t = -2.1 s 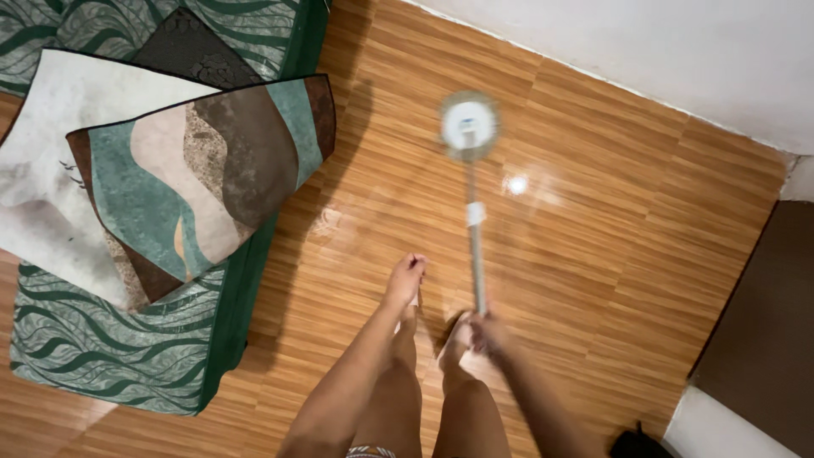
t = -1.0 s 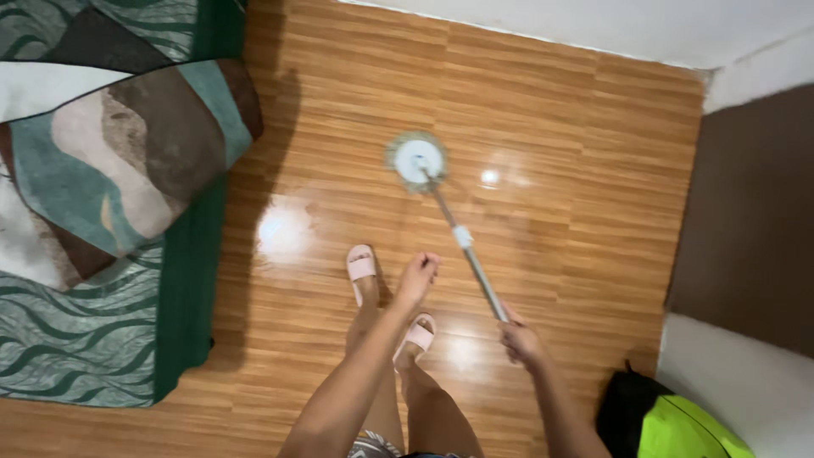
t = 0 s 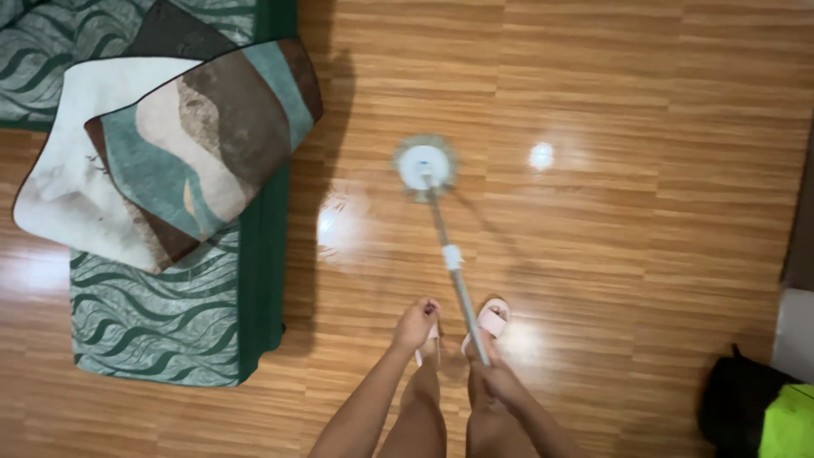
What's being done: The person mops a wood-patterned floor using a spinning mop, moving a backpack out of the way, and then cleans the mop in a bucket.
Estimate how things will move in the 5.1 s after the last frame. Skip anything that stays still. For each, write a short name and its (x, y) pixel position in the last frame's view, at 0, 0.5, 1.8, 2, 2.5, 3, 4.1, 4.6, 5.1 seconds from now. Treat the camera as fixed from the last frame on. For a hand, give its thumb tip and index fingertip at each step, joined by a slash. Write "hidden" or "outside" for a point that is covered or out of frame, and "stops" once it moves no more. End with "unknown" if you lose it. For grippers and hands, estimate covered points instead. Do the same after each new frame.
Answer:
spin mop with round white head and metal handle: (452, 257) (370, 238) (718, 344) (599, 353) (459, 314) (619, 383) (763, 414) (651, 397) (452, 369)
left hand: (437, 310)/(437, 308) (410, 283)/(410, 283) (611, 385)/(608, 386) (591, 396)/(590, 394) (470, 395)/(469, 397) (544, 416)/(543, 414) (635, 429)/(634, 428) (585, 440)/(580, 438) (458, 432)/(459, 408)
right hand: (478, 355)/(484, 318) (423, 308)/(410, 284) (688, 420)/(691, 400) outside/(603, 432) (470, 392)/(467, 380) outside outside outside outside/(471, 425)

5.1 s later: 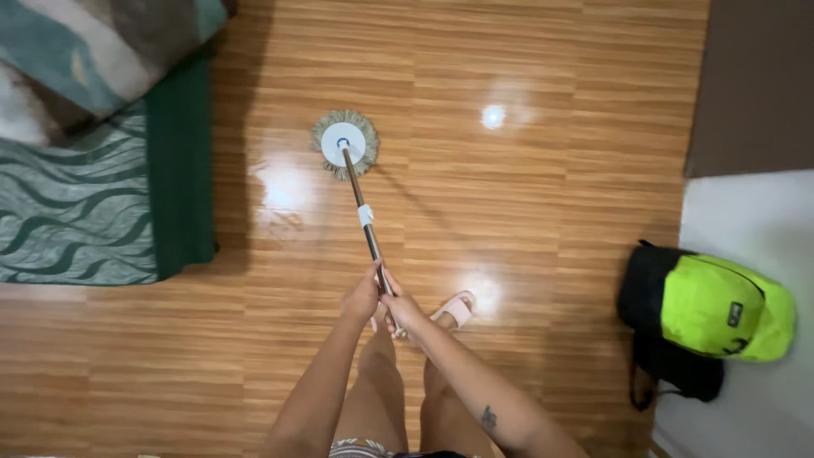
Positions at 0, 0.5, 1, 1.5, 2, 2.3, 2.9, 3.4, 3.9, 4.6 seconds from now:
spin mop with round white head and metal handle: (365, 215) (344, 193) (266, 115) (247, 175) (281, 179) (308, 126) (239, 270) (334, 271) (518, 269) (289, 253)
left hand: (375, 281)/(378, 263) (344, 262)/(347, 243) (281, 248)/(284, 241) (281, 244)/(284, 236) (278, 223)/(282, 216) (276, 231)/(281, 226) (240, 322)/(245, 317) (346, 323)/(352, 317) (377, 343)/(380, 337) (318, 293)/(325, 285)
right hand: (383, 299)/(387, 271) (397, 270)/(398, 249) (324, 169)/(316, 152) (322, 233)/(303, 208) (368, 206)/(355, 189) (367, 188)/(367, 168) (283, 351)/(285, 317) (380, 347)/(379, 320) (513, 339)/(528, 322) (319, 345)/(318, 310)

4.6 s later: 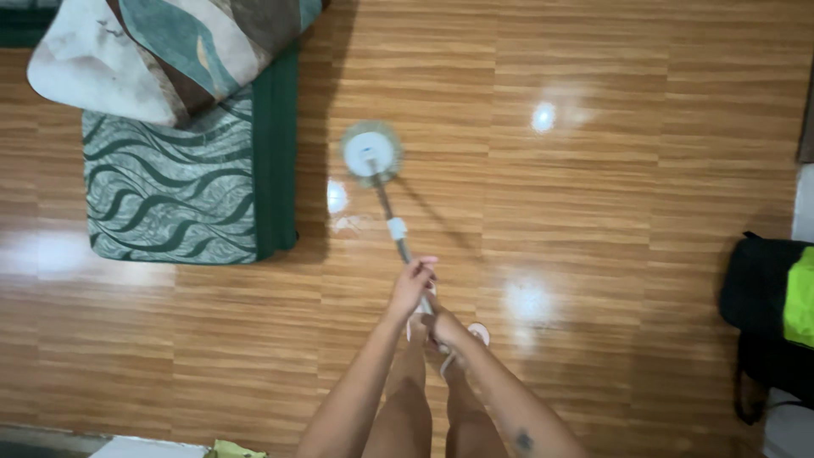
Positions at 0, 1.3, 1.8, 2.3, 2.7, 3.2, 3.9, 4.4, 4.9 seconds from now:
spin mop with round white head and metal handle: (397, 228) (585, 213) (440, 235) (634, 281) (801, 292) (724, 288) (775, 274) (692, 437) outside
left hand: (429, 268)/(435, 260) (453, 268)/(460, 272) (487, 262)/(493, 264) (620, 311)/(624, 314) (683, 321)/(684, 325) (651, 290)/(651, 294) (649, 272)/(644, 278) (689, 380)/(683, 386) outside
right hand: (430, 322)/(425, 287) (551, 288)/(568, 270) (448, 325)/(451, 296) (650, 385)/(646, 358) (767, 360)/(768, 347) (668, 346)/(679, 338) (709, 325)/(722, 317) outside outside

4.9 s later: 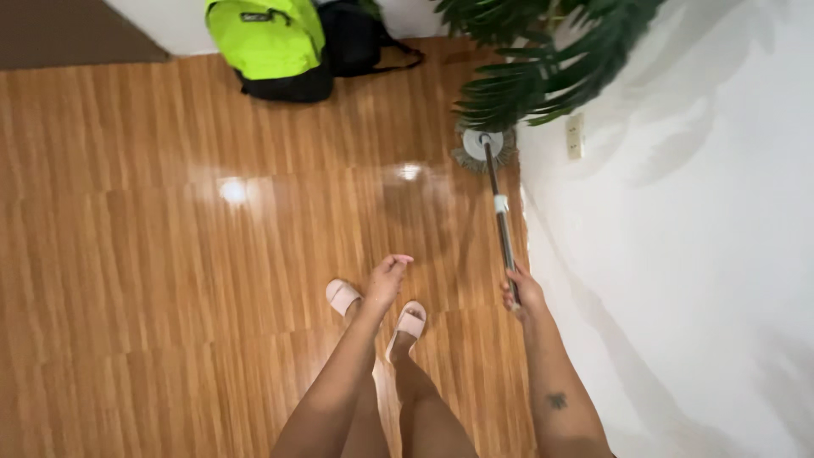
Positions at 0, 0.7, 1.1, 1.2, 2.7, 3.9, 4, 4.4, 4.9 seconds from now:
spin mop with round white head and metal handle: (500, 204) (460, 216) (386, 171) (388, 155) (419, 64) (403, 79) (398, 84) (369, 174) (448, 140)
left hand: (403, 260)/(410, 262) (397, 259)/(403, 262) (320, 217)/(327, 219) (299, 209)/(307, 212) (252, 152)/(262, 155) (262, 143)/(272, 147) (264, 142)/(274, 147) (285, 156)/(293, 163) (302, 168)/(309, 173)
right hand: (509, 270)/(511, 256) (449, 296)/(460, 276) (368, 238)/(384, 225) (369, 215)/(383, 205) (391, 120)/(410, 112) (385, 146)/(372, 158) (377, 154)/(369, 160) (337, 246)/(354, 238) (415, 198)/(427, 193)

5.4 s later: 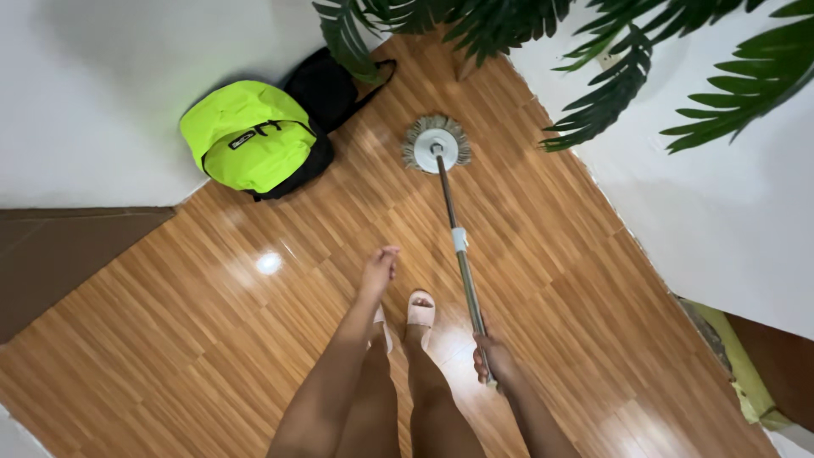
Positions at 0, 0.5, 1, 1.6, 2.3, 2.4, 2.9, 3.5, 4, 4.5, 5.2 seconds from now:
spin mop with round white head and metal handle: (459, 238) (424, 154) (403, 151) (411, 180) (405, 177) (402, 170) (396, 162) (390, 220) (359, 142) (334, 231) (422, 234)
neon green and black backpack: (254, 140) (254, 140) (254, 140) (254, 140) (254, 140) (254, 140) (256, 132) (257, 169) (219, 211) (191, 280) (189, 310)
small black shoulder bag: (320, 89) (320, 89) (320, 89) (325, 82) (335, 99) (326, 117) (274, 151) (276, 193) (241, 243) (219, 317) (206, 347)
left hand: (392, 246)/(400, 248) (323, 195)/(331, 194) (281, 111)/(282, 104) (315, 88)/(300, 69) (306, 96)/(305, 89) (294, 119)/(290, 113) (243, 131)/(242, 132) (237, 181)/(242, 180) (199, 242)/(198, 231) (167, 339)/(165, 322) (157, 371)/(153, 362)
right hand: (478, 339)/(486, 319) (433, 229)/(441, 213) (397, 190)/(398, 202) (403, 187)/(404, 191) (392, 216)/(394, 220) (387, 220)/(391, 223) (384, 241)/(388, 240) (371, 343)/(396, 315) (359, 221)/(356, 219) (345, 330)/(349, 334) (429, 314)/(436, 298)

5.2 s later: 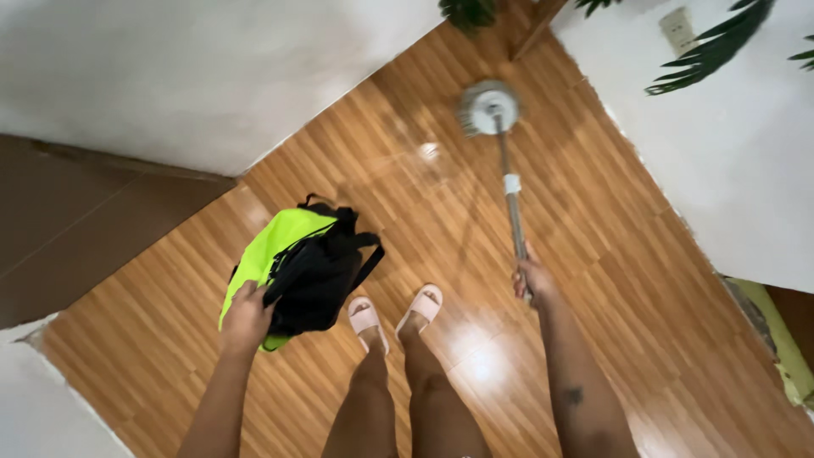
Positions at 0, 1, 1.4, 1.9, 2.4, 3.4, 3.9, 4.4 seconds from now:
spin mop with round white head and metal handle: (511, 183) (401, 170) (329, 226) (323, 295) (488, 222) (358, 301) (570, 215) (542, 161)
neon green and black backpack: (280, 258) (172, 311) (157, 344) (173, 341) (182, 320) (219, 289) (278, 262) (311, 230)
small black shoulder bag: (313, 282) (212, 332) (194, 360) (204, 360) (219, 337) (262, 310) (322, 279) (356, 249)
left hand: (276, 299)/(270, 291) (172, 355)/(165, 352) (154, 385)/(145, 384) (169, 383)/(159, 380) (181, 360)/(170, 358) (225, 327)/(215, 322) (291, 293)/(279, 291) (324, 263)/(314, 260)
right hand: (518, 260)/(523, 246) (420, 239)/(419, 247) (356, 311)/(355, 290) (388, 350)/(379, 327) (507, 290)/(513, 270) (435, 344)/(420, 322) (622, 289)/(614, 274) (540, 221)/(530, 222)

